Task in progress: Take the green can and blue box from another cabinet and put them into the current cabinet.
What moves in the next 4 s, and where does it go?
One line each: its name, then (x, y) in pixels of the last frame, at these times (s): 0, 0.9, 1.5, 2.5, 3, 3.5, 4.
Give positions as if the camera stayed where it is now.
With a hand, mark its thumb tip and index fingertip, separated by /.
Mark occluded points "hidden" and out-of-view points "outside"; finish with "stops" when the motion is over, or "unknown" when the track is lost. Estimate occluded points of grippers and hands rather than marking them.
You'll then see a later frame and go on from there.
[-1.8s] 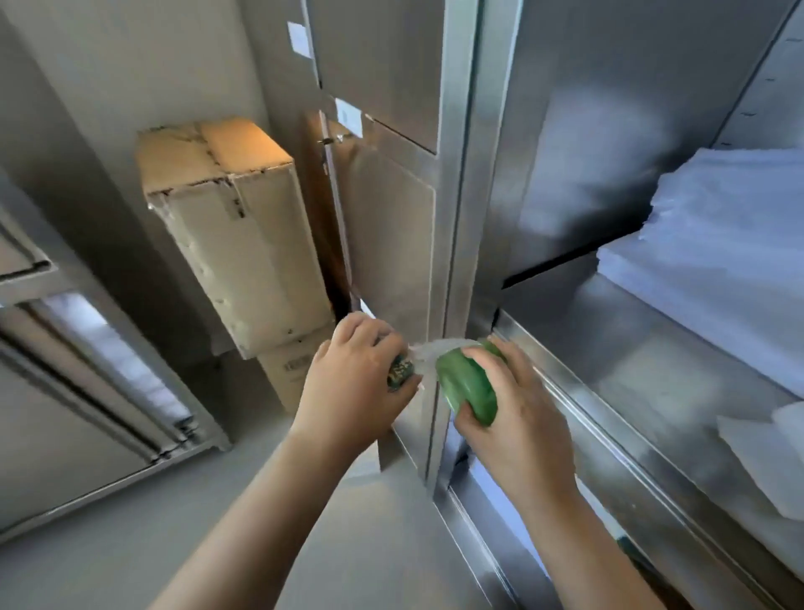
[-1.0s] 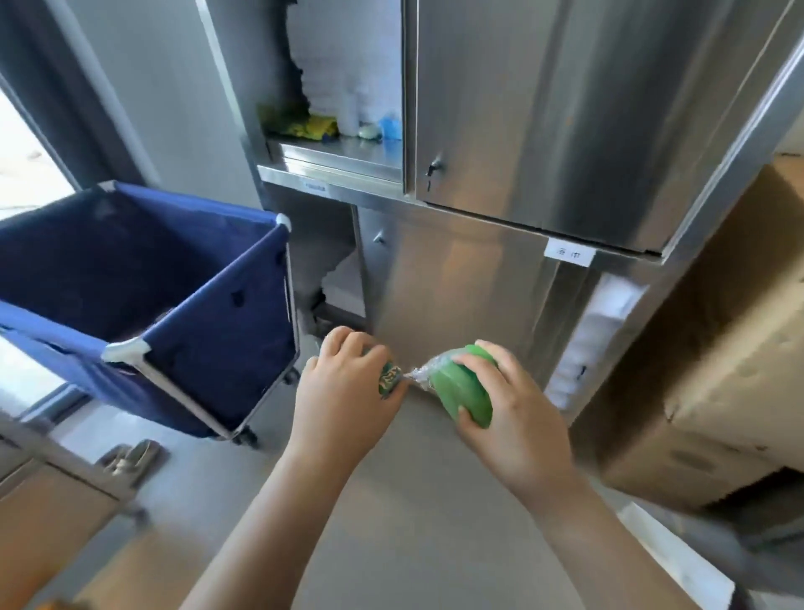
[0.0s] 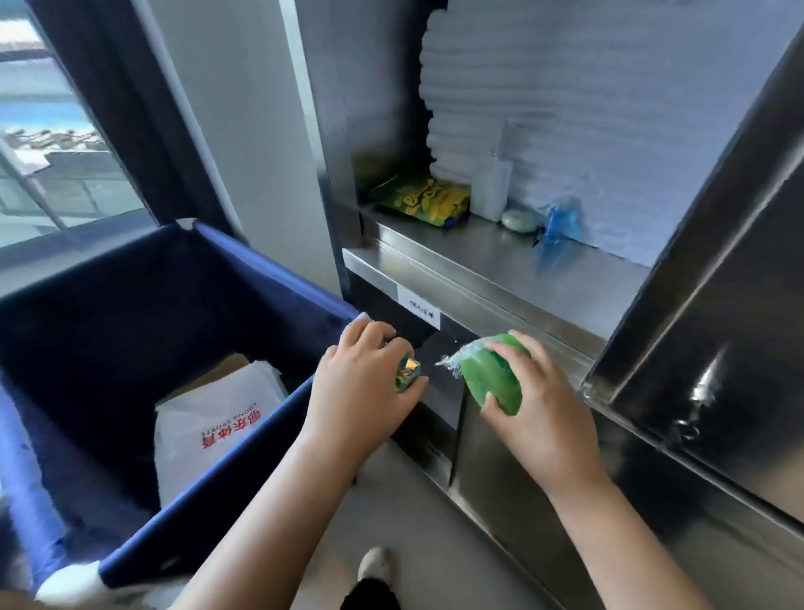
green lidded jar in plastic wrap: (491, 372) (534, 232) (556, 232) (557, 246) (562, 250) (555, 253) (545, 250)
small blue box: (407, 371) (488, 219) (472, 214) stops
left hand: (423, 378)/(407, 362) (496, 216)/(492, 208) (531, 201)/(538, 173) (527, 266)/(538, 240) (530, 253)/(553, 237) (516, 253)/(548, 238) (524, 262)/(535, 245)
right hand: (489, 404)/(487, 350) (524, 249)/(540, 213) (541, 254)/(583, 206) (563, 258)/(554, 237) (584, 281)/(582, 243) (581, 277)/(575, 254) (539, 267)/(556, 258)

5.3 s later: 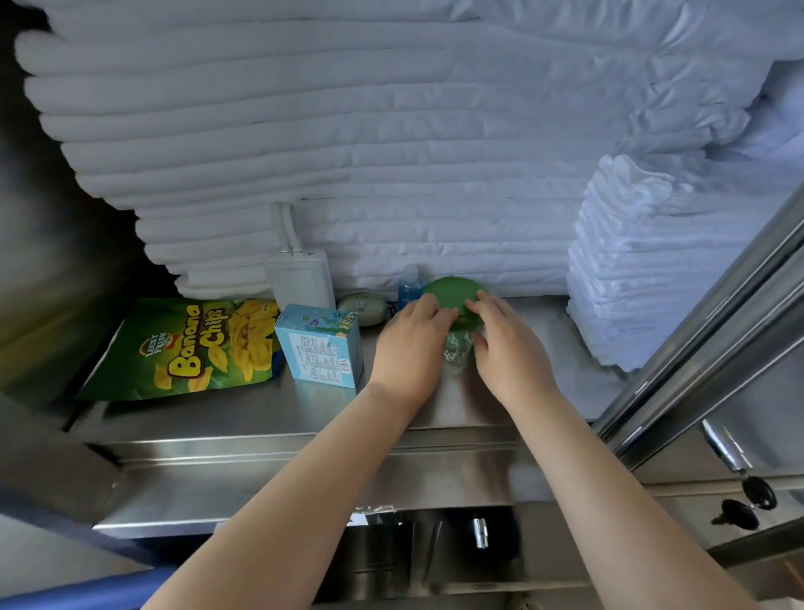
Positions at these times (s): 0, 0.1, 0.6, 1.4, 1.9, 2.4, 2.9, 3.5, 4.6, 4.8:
small blue box: (319, 346) (319, 346) (325, 345) (332, 394) (329, 394) (349, 390) (350, 389) (338, 369) (304, 349) (301, 350)
left hand: (436, 336)/(449, 314) (423, 344)/(445, 316) (316, 368)/(303, 320) (313, 430)/(311, 372) (279, 402)/(286, 355) (331, 414)/(324, 361) (346, 420)/(334, 355) (332, 393)/(329, 348) (285, 366)/(293, 337) (291, 371)/(292, 336)
right hand: (479, 331)/(470, 299) (478, 335)/(469, 303) (343, 359)/(348, 309) (367, 426)/(363, 384) (376, 405)/(360, 374) (391, 401)/(376, 391) (378, 408)/(377, 384) (364, 391)/(355, 354) (346, 360)/(325, 332) (344, 377)/(326, 334)

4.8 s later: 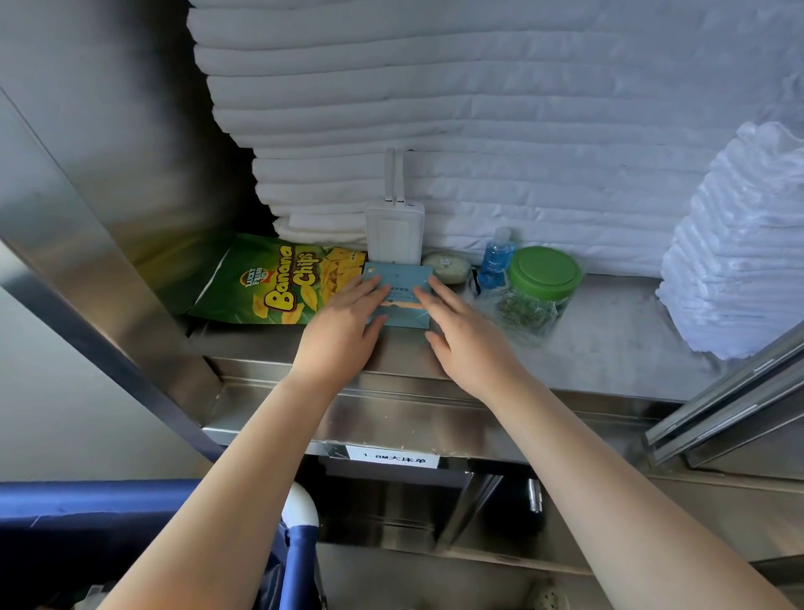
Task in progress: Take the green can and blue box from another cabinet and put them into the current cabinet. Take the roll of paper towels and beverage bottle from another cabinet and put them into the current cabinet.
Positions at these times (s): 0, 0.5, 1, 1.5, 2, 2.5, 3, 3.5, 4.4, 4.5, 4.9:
small blue box: (398, 294) (431, 314) hidden hidden hidden hidden hidden hidden hidden hidden hidden
left hand: (380, 316)/(382, 284) (539, 382)/(543, 346) unknown
right hand: (428, 328)/(415, 286) (598, 410)/(594, 367) unknown

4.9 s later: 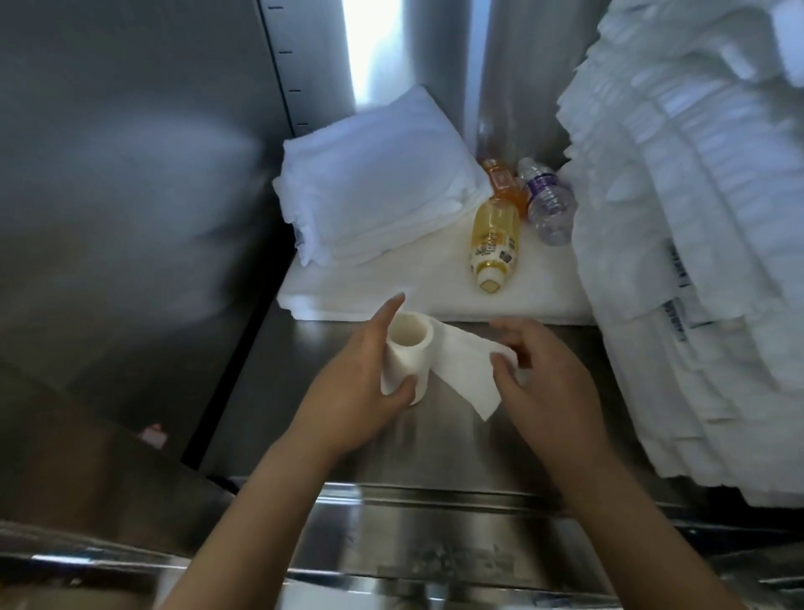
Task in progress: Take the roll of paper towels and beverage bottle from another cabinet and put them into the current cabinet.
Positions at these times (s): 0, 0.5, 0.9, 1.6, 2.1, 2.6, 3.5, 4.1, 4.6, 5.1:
yellow Mogu Mogu drink bottle: (495, 241) (495, 241) (495, 241) (495, 241) (495, 241) (495, 241) (495, 241) (493, 234) (493, 273) (467, 369)
left hand: (419, 382)/(403, 293) (416, 373)/(417, 306) (413, 363)/(427, 323) (400, 364)/(428, 320) (426, 358)/(432, 319) (404, 361)/(427, 319) (410, 351)/(411, 329) (404, 358)/(410, 322) (402, 357)/(412, 320) (402, 379)/(416, 341)
right hand: (489, 355)/(488, 323) (465, 380)/(467, 348) (448, 383)/(441, 355) (438, 375)/(427, 342) (440, 387)/(425, 352) (431, 381)/(431, 343) (384, 375)/(395, 324) (468, 295)/(478, 252) (477, 334)/(473, 306) (454, 388)/(472, 354)

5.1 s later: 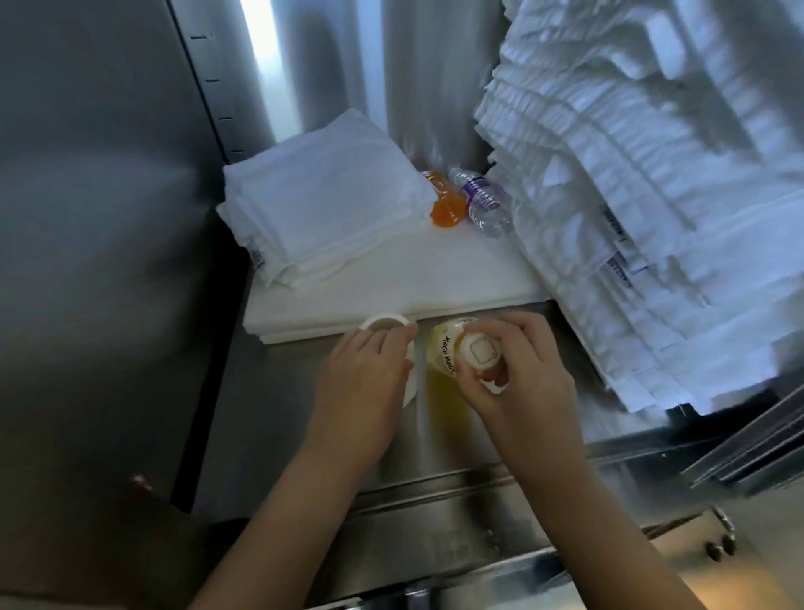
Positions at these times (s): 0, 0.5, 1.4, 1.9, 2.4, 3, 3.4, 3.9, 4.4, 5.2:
white paper roll: (396, 355) (434, 435) hidden hidden hidden hidden hidden hidden hidden hidden
yellow Mogu Mogu drink bottle: (460, 348) (505, 412) hidden hidden hidden hidden hidden hidden hidden hidden
left hand: (398, 373)/(407, 332) (441, 468)/(452, 415) unknown
right hand: (455, 366)/(468, 328) (497, 390)/(499, 352) unknown

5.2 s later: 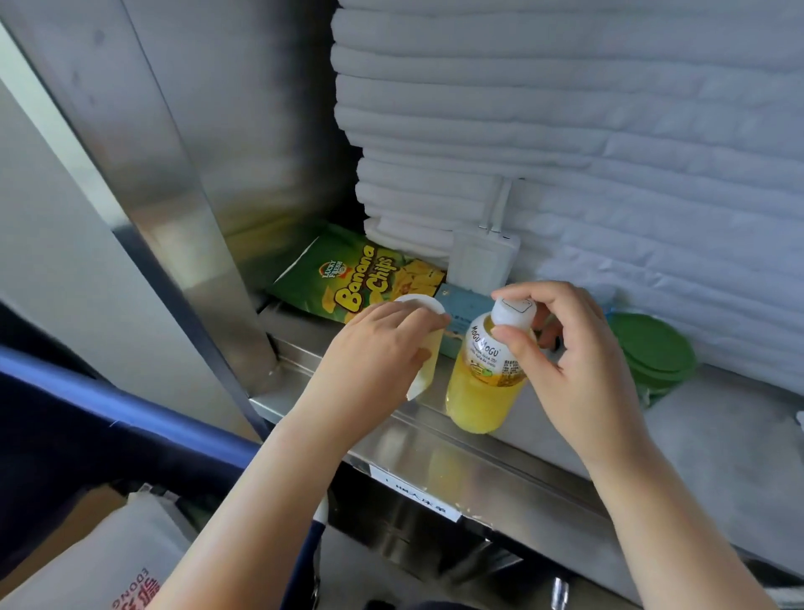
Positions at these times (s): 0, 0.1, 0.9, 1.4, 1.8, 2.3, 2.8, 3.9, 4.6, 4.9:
white paper roll: (422, 343) (422, 343) (422, 345) (422, 345) (402, 342) (295, 362) (286, 383) (273, 402) (277, 413) (279, 414)
yellow Mogu Mogu drink bottle: (489, 369) (491, 367) (501, 373) (495, 375) (491, 370) (392, 327) (340, 309) (278, 286) stops
left hand: (418, 355)/(437, 321) (417, 352)/(437, 319) (417, 352)/(434, 318) (416, 352)/(436, 317) (396, 351)/(418, 315) (296, 377)/(309, 329) (285, 398)/(299, 351) (280, 415)/(288, 368) (285, 424)/(293, 377) (287, 427)/(296, 379)
right hand: (498, 330)/(501, 300) (503, 326)/(505, 298) (537, 347)/(532, 297) (521, 336)/(525, 300) (473, 395)/(499, 318) (391, 360)/(398, 268) (344, 329)/(339, 258) (353, 347)/(287, 313) (323, 344)/(297, 333) (317, 338)/(292, 330)

